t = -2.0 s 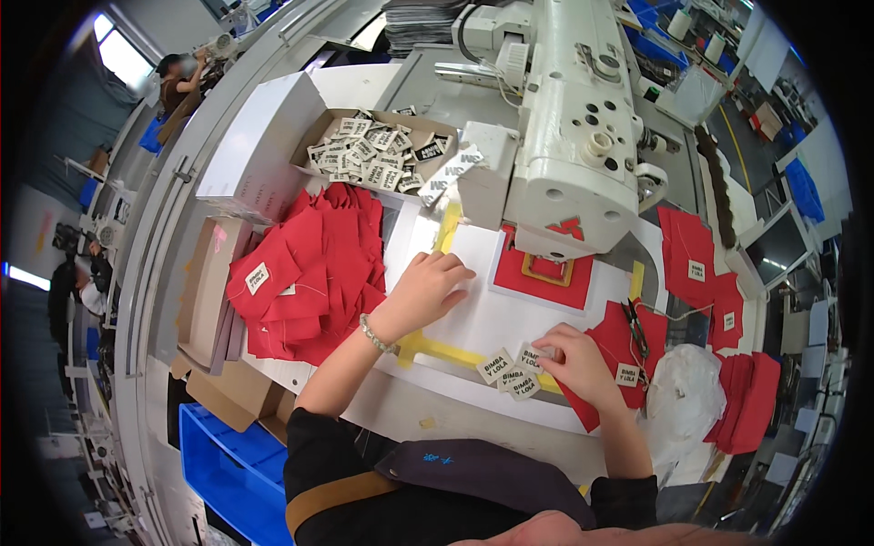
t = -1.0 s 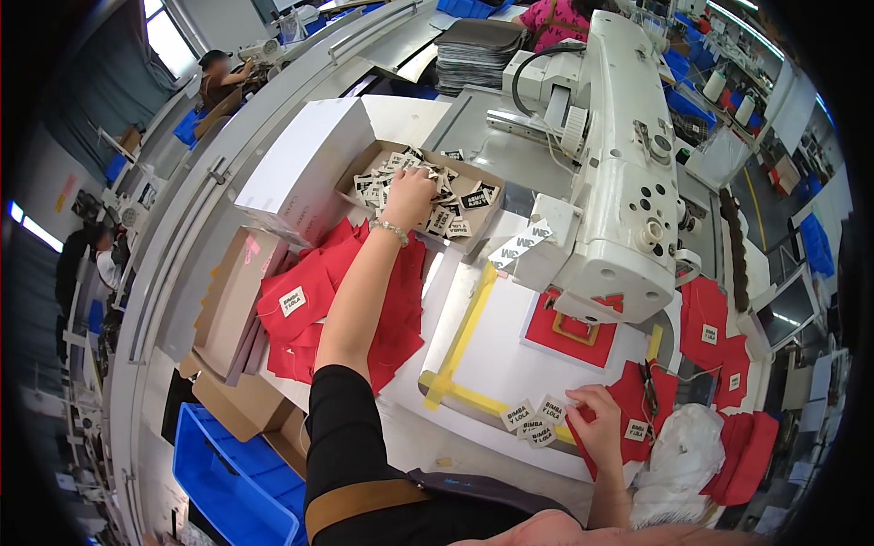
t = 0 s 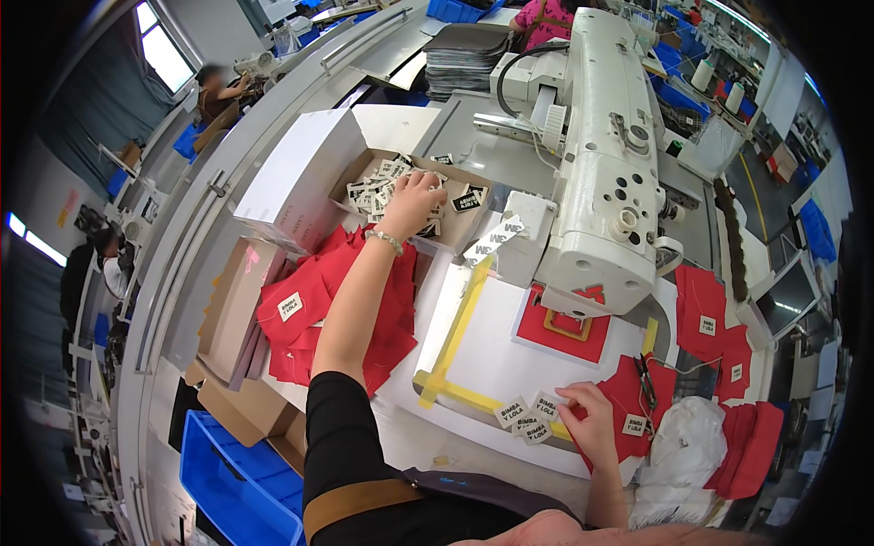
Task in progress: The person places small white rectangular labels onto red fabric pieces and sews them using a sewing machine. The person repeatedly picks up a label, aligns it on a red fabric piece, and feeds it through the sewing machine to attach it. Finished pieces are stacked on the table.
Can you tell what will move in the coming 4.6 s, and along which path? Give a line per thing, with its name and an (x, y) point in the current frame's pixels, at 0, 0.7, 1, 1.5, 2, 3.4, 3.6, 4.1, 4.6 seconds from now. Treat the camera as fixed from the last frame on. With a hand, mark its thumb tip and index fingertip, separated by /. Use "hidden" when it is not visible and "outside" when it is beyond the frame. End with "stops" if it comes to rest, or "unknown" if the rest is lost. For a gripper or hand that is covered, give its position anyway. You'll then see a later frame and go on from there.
white rectangular logo label with black back: hidden hidden (427, 201) (505, 339) (528, 353) (563, 320) stops
left hand: (426, 206)/(439, 201) (432, 227)/(438, 228) (428, 213)/(430, 212) (489, 335)/(500, 318) (511, 352)/(518, 338) (541, 357)/(559, 319) (542, 359)/(559, 319) (536, 352)/(546, 319) (546, 371)/(554, 336)
right hand: (560, 409)/(561, 393) (558, 411)/(558, 395) (560, 408)/(560, 391) (530, 389)/(532, 362) (541, 366)/(542, 357) (575, 335)/(574, 328) stops

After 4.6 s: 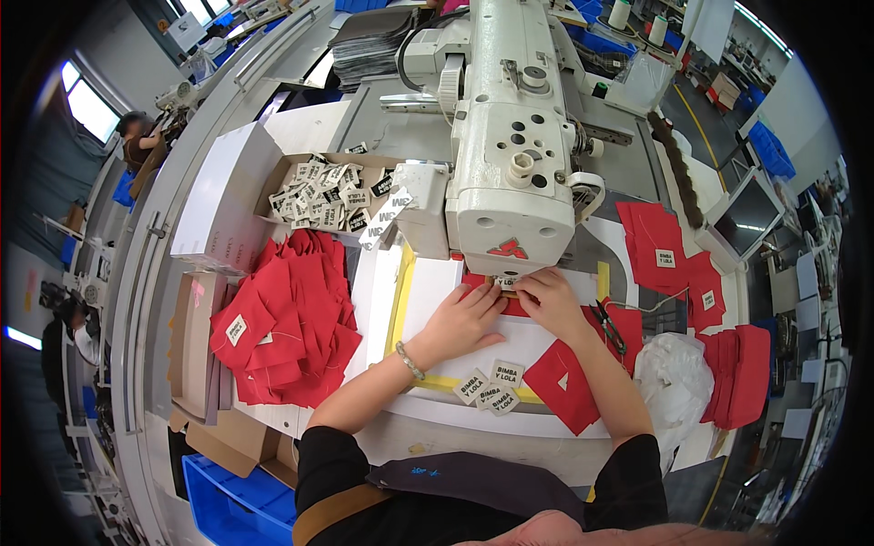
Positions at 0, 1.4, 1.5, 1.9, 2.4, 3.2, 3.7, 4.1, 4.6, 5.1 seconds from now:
left hand: (501, 338)/(501, 300) (525, 336)/(516, 296) (524, 338)/(517, 298) (524, 345)/(520, 304) (498, 326)/(493, 307) (481, 319)/(477, 308) stops
right hand: (522, 293)/(520, 287) (527, 296)/(527, 290) (529, 299)/(528, 292) (531, 320)/(524, 304) (517, 316)/(513, 291) (506, 311)/(503, 291) (505, 307)/(502, 292) (509, 308)/(505, 290) (511, 311)/(505, 289) (525, 306)/(517, 287)

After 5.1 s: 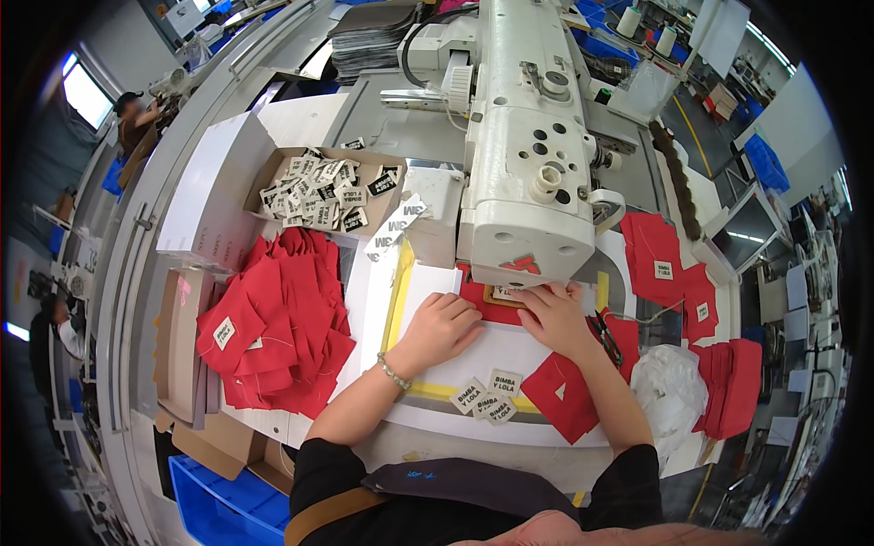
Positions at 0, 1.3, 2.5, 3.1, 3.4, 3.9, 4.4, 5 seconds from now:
white rectangular logo label with black back: (507, 292) (491, 347) (460, 313) (502, 328) (501, 321) (498, 327) (499, 321) (508, 292)
left hand: (480, 328)/(476, 319) (465, 358)/(482, 348) (444, 306)/(441, 292) (486, 328)/(484, 313) (485, 324)/(481, 304) (482, 326)/(487, 308) (476, 308)/(488, 300) (481, 322)/(493, 301)
right hand: (523, 314)/(516, 295) (501, 362)/(501, 350) (494, 354)/(489, 331) (508, 327)/(510, 301) (515, 335)/(520, 305) (515, 330)/(516, 304) (515, 323)/(514, 302) (519, 289)/(518, 281)

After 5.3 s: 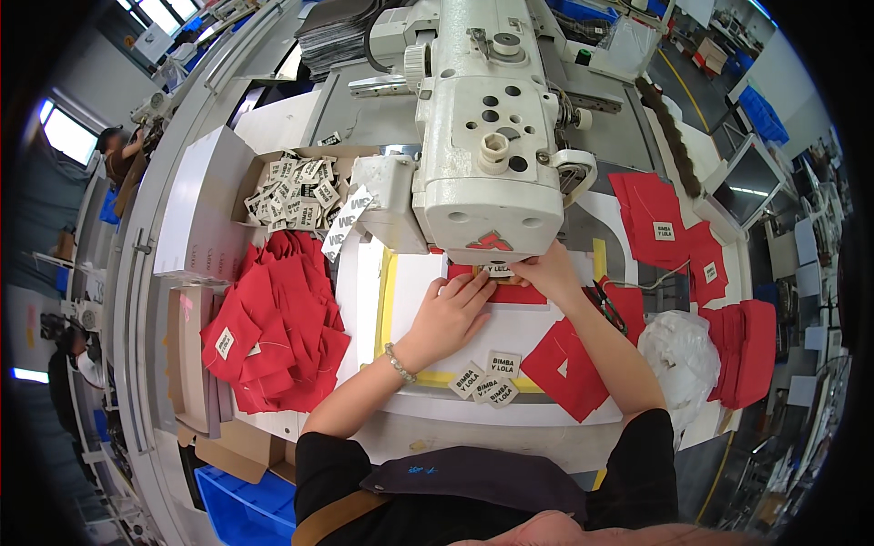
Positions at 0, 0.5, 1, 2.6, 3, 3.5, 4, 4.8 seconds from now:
white rectangular logo label with black back: (500, 269) (500, 269) (502, 270) (500, 272) (499, 272) (497, 273) (491, 270) (483, 265)
left hand: (484, 316)/(492, 283) (477, 305)/(479, 272) (490, 311)/(499, 281) (479, 299)/(465, 262) (475, 296)/(465, 264) (469, 290)/(464, 265) (461, 273)/(461, 262) (449, 274)/(448, 260)
right hand: (510, 262)/(509, 253) (524, 265)/(523, 256) (525, 292)/(516, 280) (517, 299)/(503, 276) (517, 297)/(502, 277) (516, 298)/(500, 276) (517, 284)/(505, 261) (522, 294)/(502, 281)

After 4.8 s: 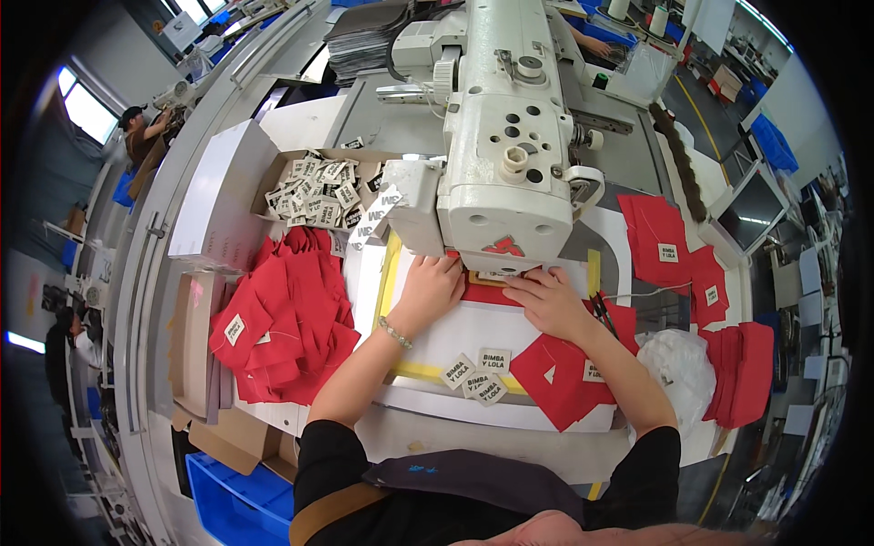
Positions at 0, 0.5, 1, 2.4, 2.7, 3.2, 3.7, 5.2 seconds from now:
black thread snips: (604, 315) (604, 315) (604, 315) (604, 315) (604, 315) (600, 314) (603, 294) (513, 282)
left hand: (458, 281)/(458, 268) (450, 284)/(454, 263) (450, 283)/(454, 265) (477, 295)/(487, 285) (471, 294)/(462, 283) (467, 289)/(449, 280) (471, 289)/(470, 281) (471, 290)/(488, 277)
right hand: (528, 306)/(510, 291) (516, 308)/(503, 298) (513, 305)/(506, 300) (518, 302)/(509, 296) (517, 303)/(508, 296) (602, 334)/(615, 321) (614, 309)/(616, 301) (517, 288)/(519, 277)

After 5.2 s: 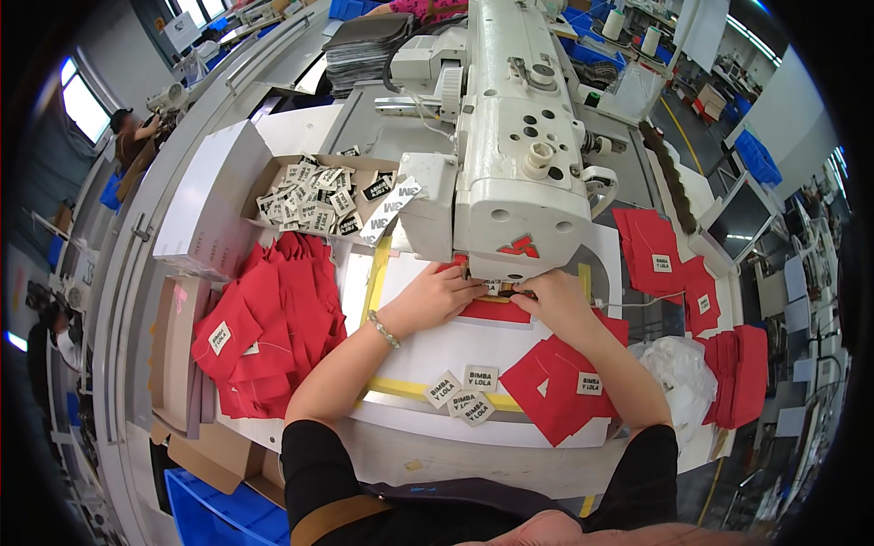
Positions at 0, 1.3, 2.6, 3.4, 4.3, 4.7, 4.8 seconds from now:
black thread snips: (516, 291) (540, 288) hidden hidden hidden hidden hidden
right hand: (516, 300)/(517, 290) (535, 293)/(539, 282) (516, 329)/(513, 312) (514, 325)/(511, 307) stops

